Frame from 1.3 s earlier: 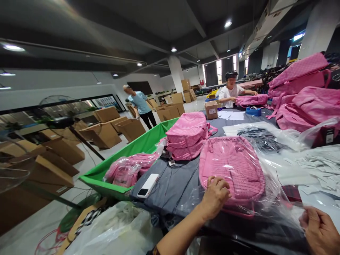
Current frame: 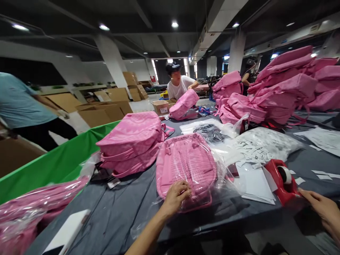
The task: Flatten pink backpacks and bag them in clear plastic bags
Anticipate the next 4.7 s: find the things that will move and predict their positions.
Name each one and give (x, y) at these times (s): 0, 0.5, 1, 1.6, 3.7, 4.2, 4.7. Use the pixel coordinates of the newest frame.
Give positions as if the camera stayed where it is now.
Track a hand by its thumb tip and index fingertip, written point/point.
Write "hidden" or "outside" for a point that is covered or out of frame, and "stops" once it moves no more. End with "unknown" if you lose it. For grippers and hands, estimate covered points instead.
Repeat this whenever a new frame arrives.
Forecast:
pink backpack: (186, 169) (187, 169) (190, 166) (190, 165) (187, 171) (187, 171) (193, 167)
clear plastic bag: (191, 178) (193, 179) (196, 177) (191, 171) (195, 176) (195, 176) (194, 172)
left hand: (192, 189)/(190, 199) (192, 189)/(190, 197) (191, 190)/(191, 195) (193, 188)/(192, 192) (173, 194)/(168, 199) stops

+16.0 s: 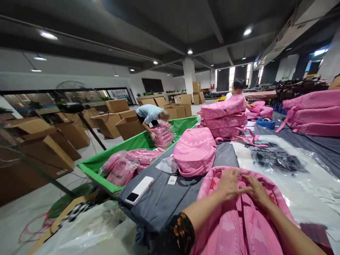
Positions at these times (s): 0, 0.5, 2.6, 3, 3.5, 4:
pink backpack: (242, 214) (244, 205) (241, 207) (241, 209) (240, 204) (239, 203)
left hand: (244, 186)/(237, 169) (255, 198)/(246, 178) (240, 169)/(239, 162) (237, 173)/(241, 173) (245, 221)/(244, 217) (237, 208)/(241, 199)
right hand: (242, 185)/(240, 177) (258, 179)/(257, 174) (224, 188)/(220, 184) (236, 203)/(229, 197) (251, 193)/(243, 192) (235, 237)/(233, 239)

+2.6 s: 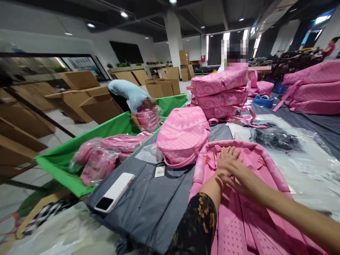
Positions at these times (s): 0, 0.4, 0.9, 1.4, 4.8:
pink backpack: (244, 202) (243, 204) (243, 199) (241, 197) (237, 204)
left hand: (242, 157)/(240, 149) (242, 166)/(245, 164) (250, 220)/(249, 215) (240, 205)/(243, 193) unknown
right hand: (229, 191)/(223, 184) (240, 200)/(231, 193) (263, 193)/(250, 190) (241, 244)/(237, 244) unknown

